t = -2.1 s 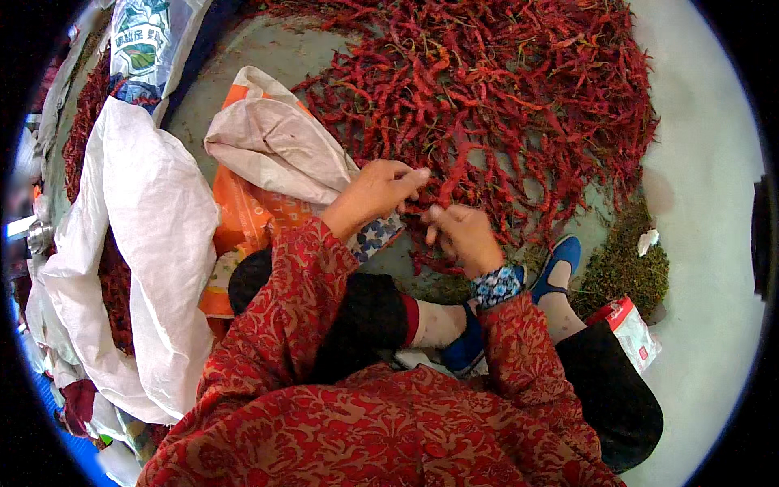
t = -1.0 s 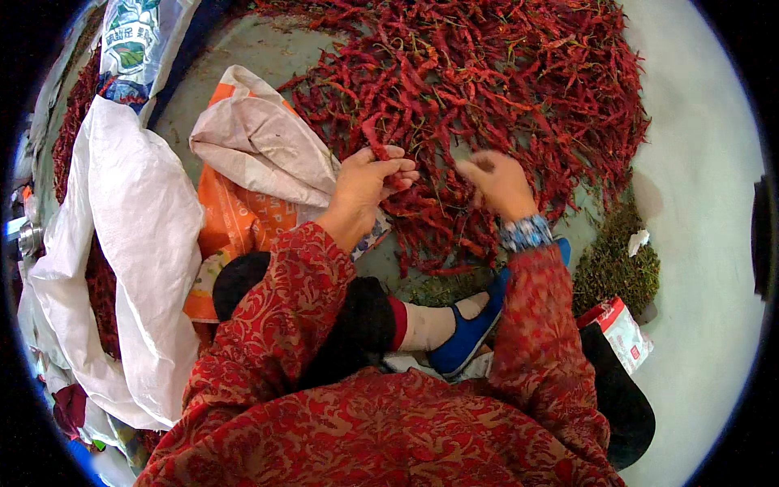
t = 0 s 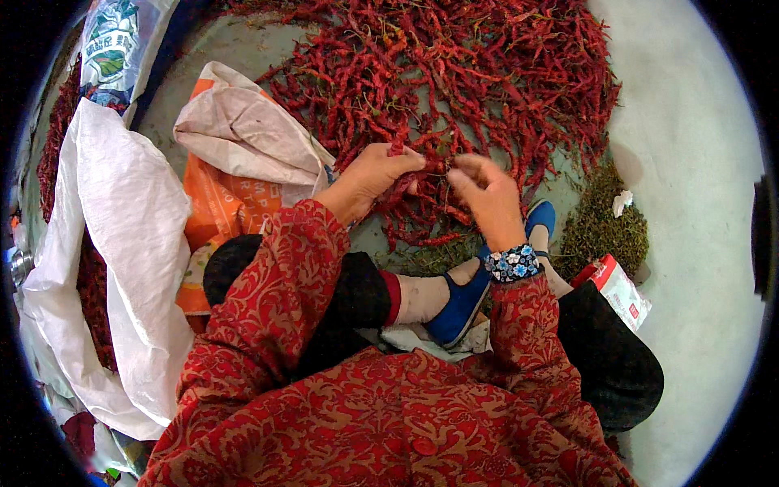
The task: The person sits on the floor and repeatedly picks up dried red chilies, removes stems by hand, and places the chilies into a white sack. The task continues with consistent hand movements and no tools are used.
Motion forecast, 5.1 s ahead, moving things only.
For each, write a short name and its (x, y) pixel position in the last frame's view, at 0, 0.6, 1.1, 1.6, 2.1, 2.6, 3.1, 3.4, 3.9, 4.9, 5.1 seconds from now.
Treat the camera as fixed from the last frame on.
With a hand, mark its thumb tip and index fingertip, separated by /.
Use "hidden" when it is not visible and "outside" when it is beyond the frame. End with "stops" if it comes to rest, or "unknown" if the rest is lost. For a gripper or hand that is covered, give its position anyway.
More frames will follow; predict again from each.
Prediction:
bunch of dried red chilies: (399, 161) (416, 188) (427, 205) (402, 171) (391, 167) (406, 177) (416, 167) (426, 172) (396, 163) (407, 185) (406, 186)
left hand: (424, 159)/(423, 167) (426, 198)/(424, 198) (446, 217)/(445, 220) (427, 157)/(430, 171) (423, 162)/(419, 165) (433, 175)/(429, 177) (437, 178)/(430, 176) (442, 180)/(437, 182) (408, 144)/(423, 150) (431, 176)/(428, 179) (423, 167)/(426, 170)
right hand: (450, 178)/(450, 172) (430, 184)/(432, 182) (468, 191)/(462, 197) (479, 201)/(473, 199) (489, 176)/(497, 173) (440, 207)/(448, 199) (442, 200)/(439, 206) (438, 210)/(439, 224) (480, 154)/(492, 142) (427, 200)/(424, 209) (426, 210)/(424, 226)

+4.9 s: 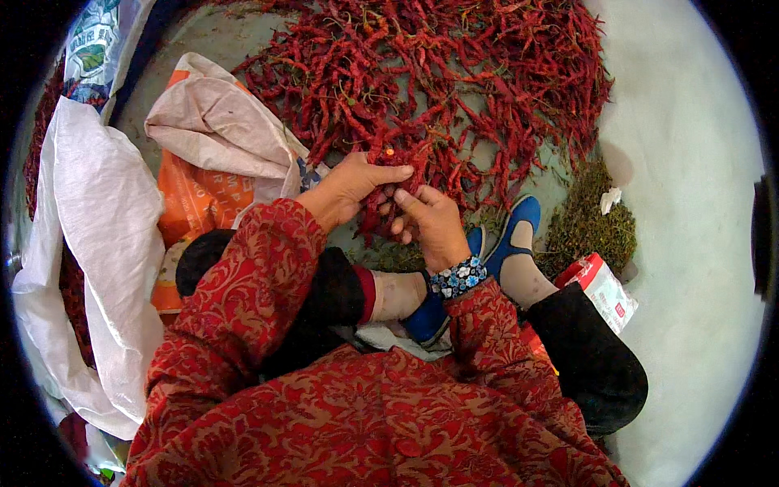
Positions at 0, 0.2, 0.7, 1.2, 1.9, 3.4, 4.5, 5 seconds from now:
bunch of dried red chilies: (383, 177) (382, 178) (389, 186) (392, 186) (394, 184) (387, 170) (368, 162) (395, 182)
left hand: (409, 168)/(406, 170) (401, 158)/(404, 161) (405, 166)/(409, 168) (410, 178)/(413, 178) (414, 171)/(418, 166) (408, 147)/(416, 158) (394, 139)/(387, 144) (422, 196)/(421, 191)
right hand: (403, 193)/(401, 202) (403, 203)/(401, 219) (386, 223)/(388, 240) (424, 158)/(419, 166) (425, 153)/(430, 171) (439, 178)/(440, 193) (473, 153)/(480, 153) (417, 172)/(420, 180)

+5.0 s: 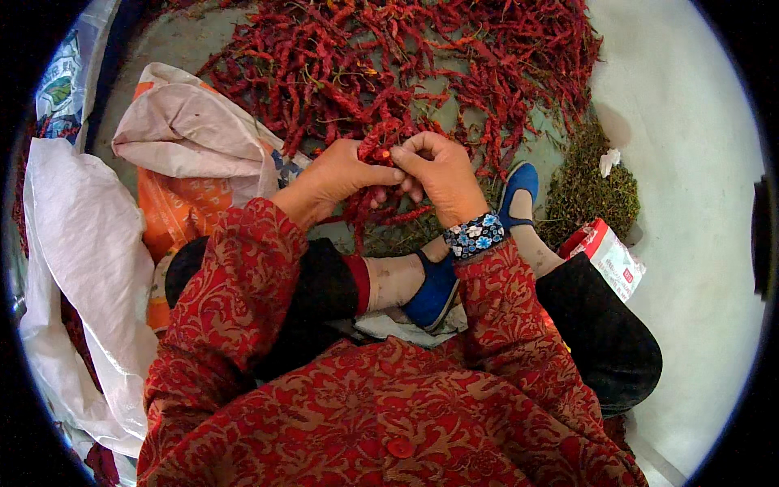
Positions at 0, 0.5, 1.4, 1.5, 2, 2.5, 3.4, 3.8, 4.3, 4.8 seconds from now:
bunch of dried red chilies: (375, 164) (382, 173) (373, 163) (368, 166) (373, 172) (390, 182) (397, 162) (430, 224) (406, 246) (380, 176)
left hand: (405, 177)/(404, 171) (416, 190)/(409, 186) (411, 180)/(403, 173) (405, 175)/(396, 170) (398, 159)/(396, 156) (408, 181)/(409, 175) (417, 172)/(418, 169) (433, 267)/(428, 262) (412, 286)/(408, 286) (415, 190)/(415, 181)
right hand: (398, 151)/(402, 159) (444, 141)/(450, 165) (504, 116)/(514, 114) (514, 112)/(524, 110) (401, 174)/(406, 166) (429, 148)/(427, 161) (418, 148)/(432, 154) (433, 175)/(449, 181) (309, 133)/(298, 127) (404, 94)/(413, 84)

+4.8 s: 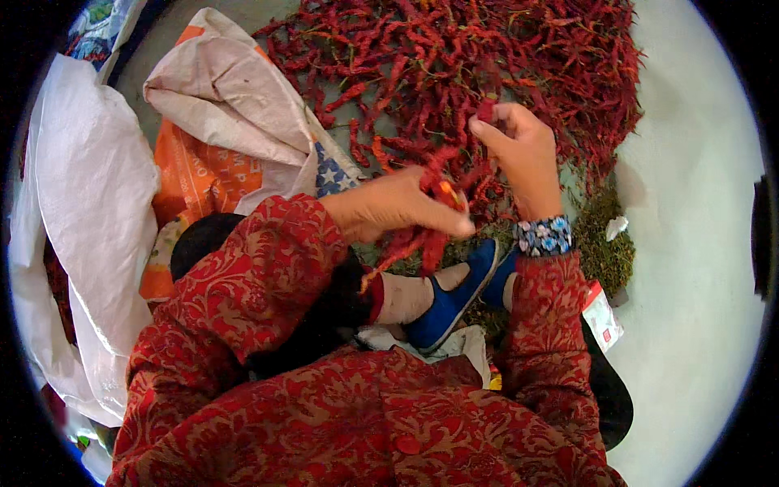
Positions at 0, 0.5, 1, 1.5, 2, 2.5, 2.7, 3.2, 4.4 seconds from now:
bunch of dried red chilies: (436, 205) (425, 177) (439, 189) (446, 199) (450, 200) (447, 199) (442, 195) (419, 177) (434, 165)
left hand: (468, 230)/(464, 218) (461, 182)/(461, 175) (456, 211)/(450, 209) (446, 223)/(440, 218) (470, 244)/(457, 226) (463, 236)/(459, 220) (468, 229)/(454, 220) (450, 190)/(449, 184) (446, 170)/(440, 164)
right hand: (472, 128)/(481, 120) (456, 201)/(448, 205) (463, 182)/(456, 192) (491, 186)/(498, 187) (465, 140)/(484, 145) (508, 141)/(510, 131) (505, 134)/(501, 123) (496, 170)/(498, 167) (437, 197)/(428, 204)

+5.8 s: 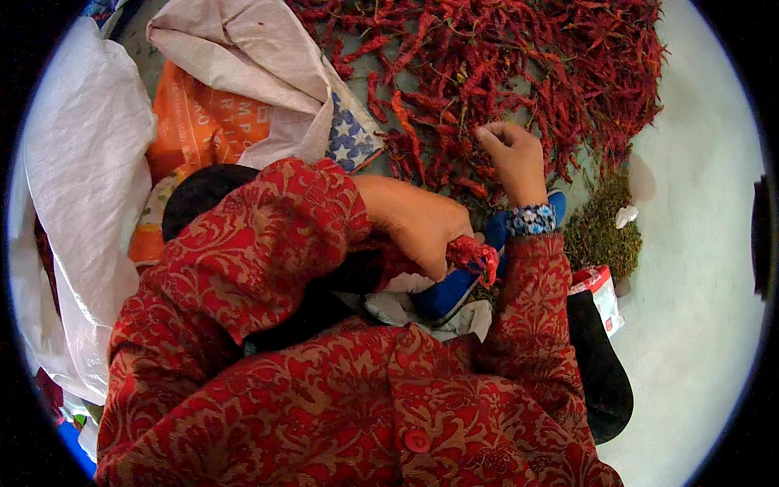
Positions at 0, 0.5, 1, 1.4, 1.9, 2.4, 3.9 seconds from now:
bunch of dried red chilies: (465, 256) (462, 250) (466, 161) (449, 153) (458, 140) (459, 144) (451, 139)
left hand: (433, 274)/(437, 267) (434, 269)/(439, 256) (472, 191)/(470, 186) (483, 135)/(488, 138) (476, 162)/(479, 153) (469, 171)/(472, 167) (484, 158)/(479, 155)
right hand: (482, 130)/(486, 135) (444, 109)/(441, 91) (520, 115)/(520, 110) (486, 171)/(497, 152) (501, 134)/(489, 135) (501, 139)/(500, 146) (501, 131)/(503, 132)

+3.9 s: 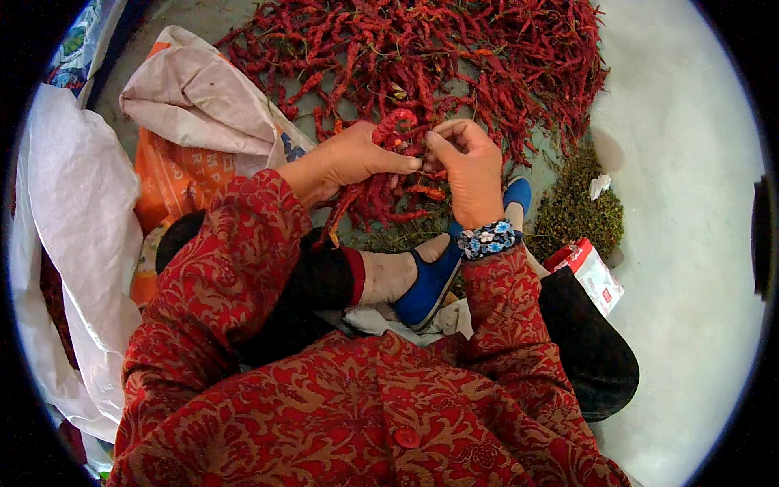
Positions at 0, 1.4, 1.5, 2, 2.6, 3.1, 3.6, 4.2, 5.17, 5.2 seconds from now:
bunch of dried red chilies: (389, 152) (374, 145) (370, 138) (364, 116) (367, 137) (369, 117) (363, 122) (370, 124) (387, 133) (387, 133)
dried red chili: hidden hidden hidden (431, 110) (400, 129) hidden hidden hidden hidden hidden
left hand: (420, 162)/(419, 161) (391, 171)/(376, 165) (388, 164)/(379, 156) (387, 130)/(382, 121) (396, 132)/(401, 120) (393, 123)/(393, 116) (388, 111)/(393, 110) (391, 133)/(394, 119) (385, 150)/(384, 127) (383, 149)/(382, 124)
right hand: (434, 134)/(437, 135) (414, 211)/(415, 211) (412, 198)/(416, 202) (440, 124)/(447, 124) (412, 167)/(413, 165) (390, 132)/(388, 142) (435, 149)/(427, 158) (431, 150)/(425, 157) (400, 152)/(395, 159) (400, 152)/(394, 159)

